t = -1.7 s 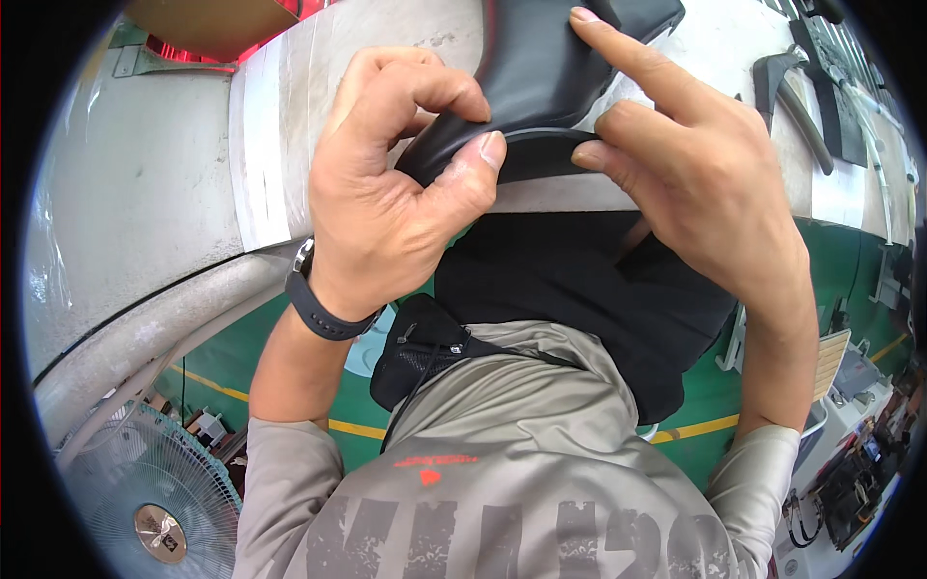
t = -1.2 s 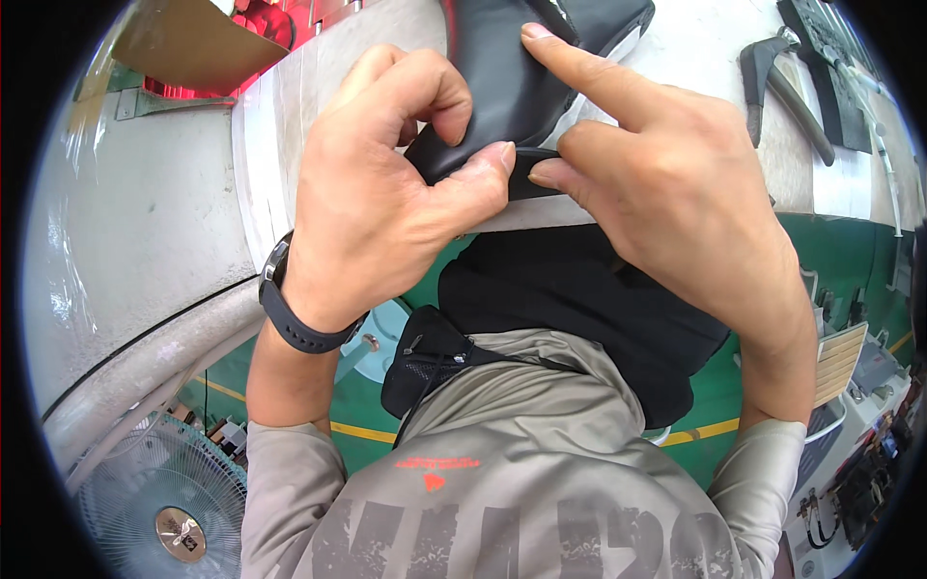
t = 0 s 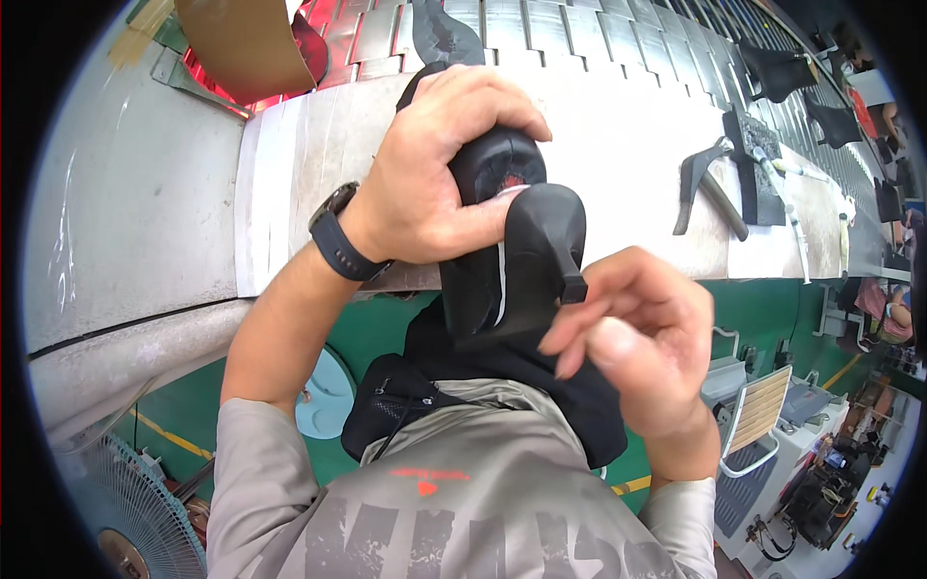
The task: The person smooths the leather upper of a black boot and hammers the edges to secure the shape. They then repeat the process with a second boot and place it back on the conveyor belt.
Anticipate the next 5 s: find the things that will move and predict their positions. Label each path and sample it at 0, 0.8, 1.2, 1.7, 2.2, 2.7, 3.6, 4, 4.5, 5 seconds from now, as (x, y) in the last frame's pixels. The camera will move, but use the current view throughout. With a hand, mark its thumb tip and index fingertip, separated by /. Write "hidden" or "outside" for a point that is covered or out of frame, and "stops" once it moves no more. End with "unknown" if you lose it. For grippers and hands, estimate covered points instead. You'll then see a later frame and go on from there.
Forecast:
black high-heeled ankle boot: (492, 217) (480, 203) (495, 201) (526, 199) (536, 207) (535, 210) (533, 206) (538, 207) (513, 143) (494, 203)
left hand: (523, 193)/(533, 128) (492, 114)/(520, 136) (538, 176)/(538, 132) (614, 80)/(585, 92) (615, 80)/(584, 94) (622, 77)/(587, 95) (584, 53)/(567, 74) (599, 63)/(577, 74) (497, 162)/(451, 52) (489, 276)/(490, 171)
right hand: (587, 305)/(574, 284) (556, 227)/(500, 250) (569, 208)/(517, 232) (563, 121)/(610, 172) (562, 161)/(578, 135) (563, 202)/(570, 167) (539, 300)/(559, 201) (548, 272)/(558, 201) (573, 167)/(609, 112) (515, 255)/(547, 199)

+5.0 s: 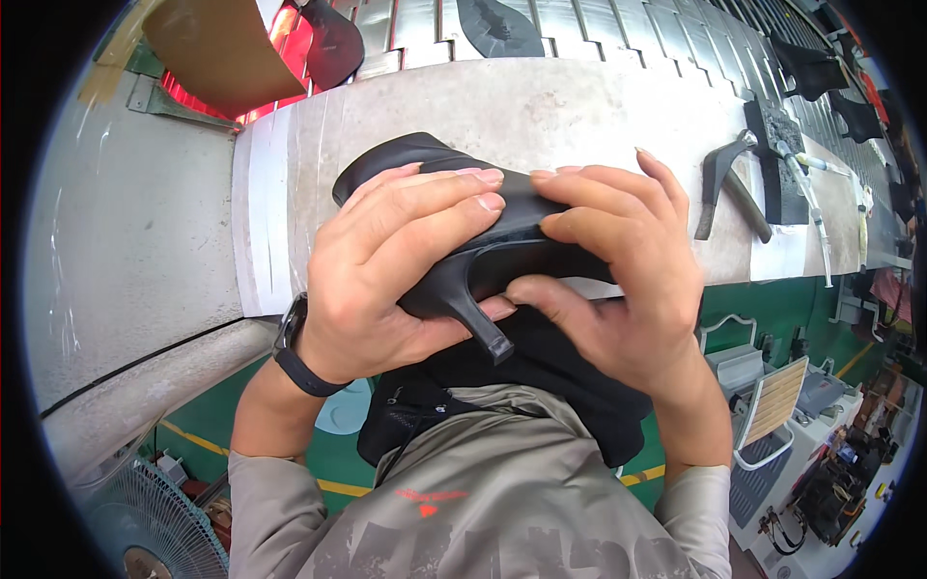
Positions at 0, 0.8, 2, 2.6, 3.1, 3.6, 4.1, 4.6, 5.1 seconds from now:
black high-heeled ankle boot: (500, 224) (462, 229) (481, 179) (477, 199) (501, 197) (520, 224) (502, 209) (531, 229) (526, 220)
left hand: (497, 300)/(493, 192) (500, 302)/(492, 210) (511, 225)/(487, 99) (517, 259)/(480, 143) (514, 238)/(495, 136) (502, 283)/(522, 190) (500, 293)/(516, 215) (501, 287)/(540, 174) (497, 293)/(537, 221)
right hand: (525, 278)/(558, 222) (523, 271)/(532, 235) (481, 190)/(564, 217) (479, 249)/(555, 271) (511, 260)/(565, 232) (534, 280)/(566, 183) (541, 271)/(575, 243) (582, 274)/(602, 149) (563, 290)/(577, 184)

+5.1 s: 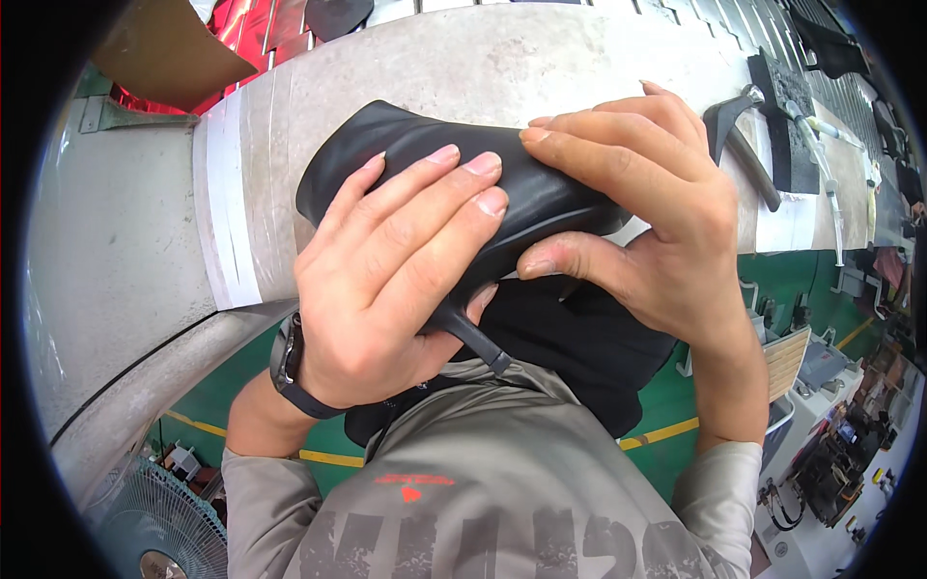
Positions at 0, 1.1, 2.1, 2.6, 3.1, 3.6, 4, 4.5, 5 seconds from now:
black high-heeled ankle boot: (485, 188) (522, 169) (558, 155) (552, 170) (554, 149) (532, 151) (533, 167) (557, 162) (565, 151)
cobbler's hammer: (731, 133) (731, 133) (727, 159) (690, 262) (691, 261) (643, 307) (583, 353) (713, 260) (727, 238)
left hand: (461, 272)/(494, 190) (544, 235)/(563, 93) (582, 176)/(624, 68) (577, 211)/(628, 106) (572, 200)/(625, 87) (587, 154)/(623, 87) (625, 123)/(612, 72) (582, 201)/(632, 77) (590, 192)/(625, 82)
right hand: (535, 270)/(546, 141) (573, 197)/(589, 105) (736, 169)/(732, 119) (678, 282)/(685, 211) (657, 277)/(679, 215) (592, 283)/(631, 229) (536, 327)/(546, 267) (677, 256)/(696, 194) (694, 242)/(699, 177)

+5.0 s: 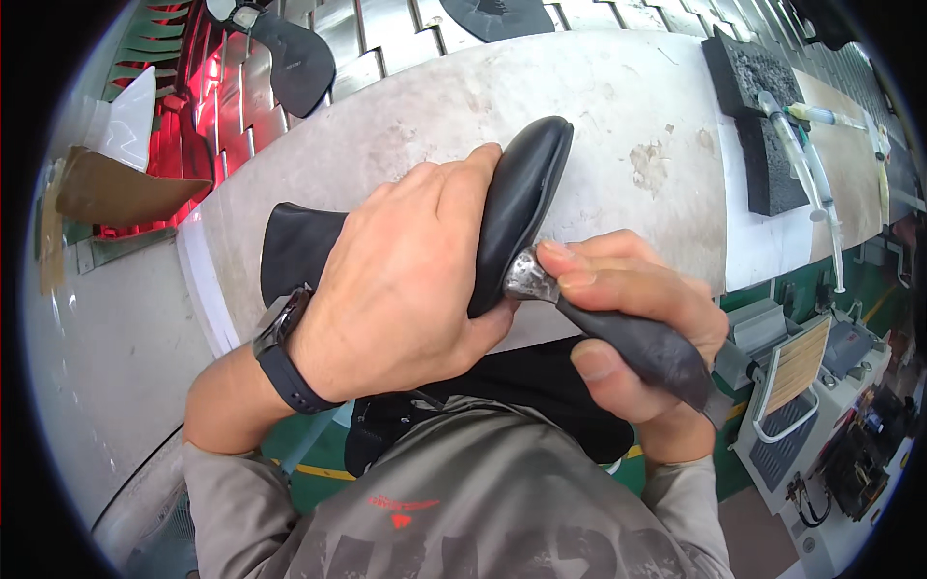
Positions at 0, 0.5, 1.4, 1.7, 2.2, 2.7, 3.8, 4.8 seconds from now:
black high-heeled ankle boot: (442, 253) (444, 243) (435, 251) (401, 235) (292, 331) (357, 410) (380, 288) (396, 260)
cobbler's hammer: (623, 333) (648, 297) (679, 200) (650, 152) outside hidden (524, 461) (482, 222)
left hand: (486, 280)/(501, 150) (486, 293)/(497, 154) (484, 297)/(488, 152) (472, 271)/(430, 82) unknown
right hand: (575, 345)/(574, 273) (588, 315)/(590, 233) (650, 196)/(609, 155) (608, 109)/(592, 102) outside unknown

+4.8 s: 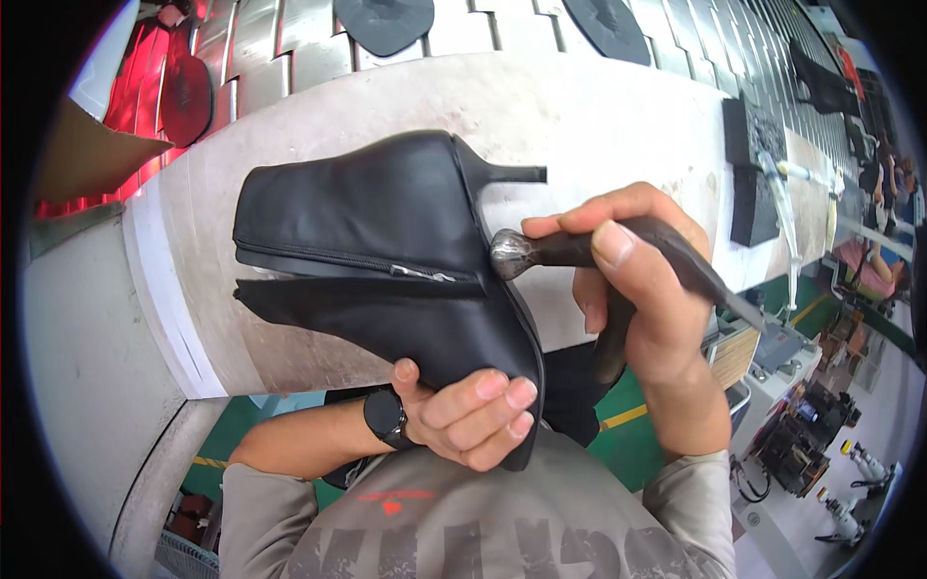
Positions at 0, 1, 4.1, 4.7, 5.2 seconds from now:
black high-heeled ankle boot: (413, 261) (454, 390) (837, 77) stops
cobbler's hammer: (623, 258) (696, 249) stops
black boot upper with white underside: hidden hidden outside (370, 345) hidden
black sole with heel: (608, 26) (608, 26) (707, 152) (631, 297) (540, 236)
left hand: (516, 402)/(520, 413) (281, 551)/(244, 376) unknown
right hand: (600, 230)/(572, 224) (681, 294)/(533, 273) (690, 238)/(717, 206) (597, 415)/(607, 385) (541, 281)/(515, 274)

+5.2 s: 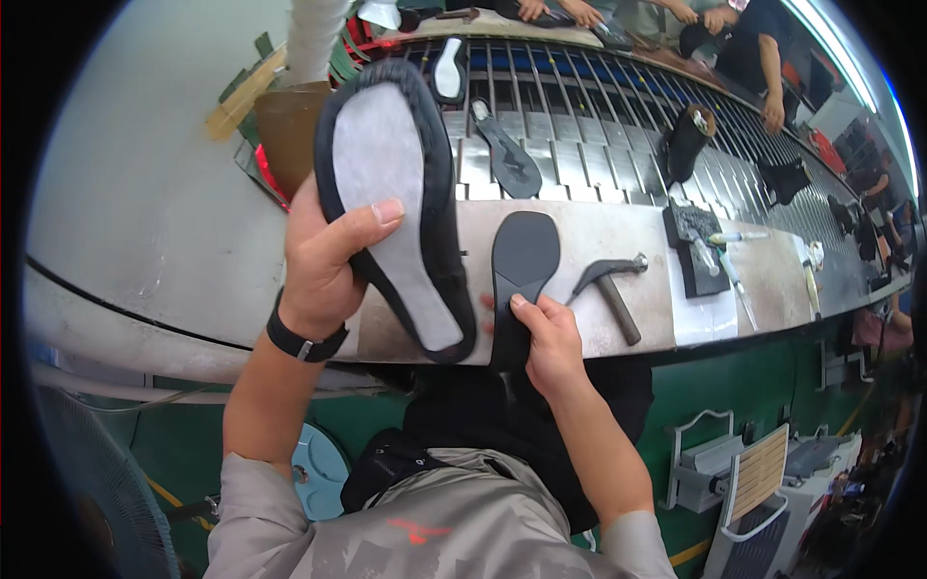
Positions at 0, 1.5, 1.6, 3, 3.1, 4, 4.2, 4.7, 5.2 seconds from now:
black boot upper with white underside: (394, 210) (459, 297) (462, 298) (448, 315) (453, 302) (503, 273) (496, 274) (482, 260) (345, 297)
black sole with heel: (521, 282) (492, 359) (493, 360) (502, 339) (511, 329) (574, 245) (569, 244) (544, 249) (390, 369)
left hand: (391, 199)/(396, 146) (465, 436)/(536, 254) (471, 436)/(536, 259) (487, 240)/(551, 239) (488, 217)/(557, 225) (544, 142)/(589, 141) (545, 148)/(583, 145) (499, 203)/(560, 147) (298, 332)/(410, 265)
right hand: (518, 297)/(506, 299) (482, 402)/(472, 411) (482, 403)/(473, 411) (501, 371)/(484, 325) (516, 351)/(498, 304) (582, 229)/(553, 244) (578, 237)/(552, 239) (551, 259)/(531, 253) (423, 398)/(436, 396)

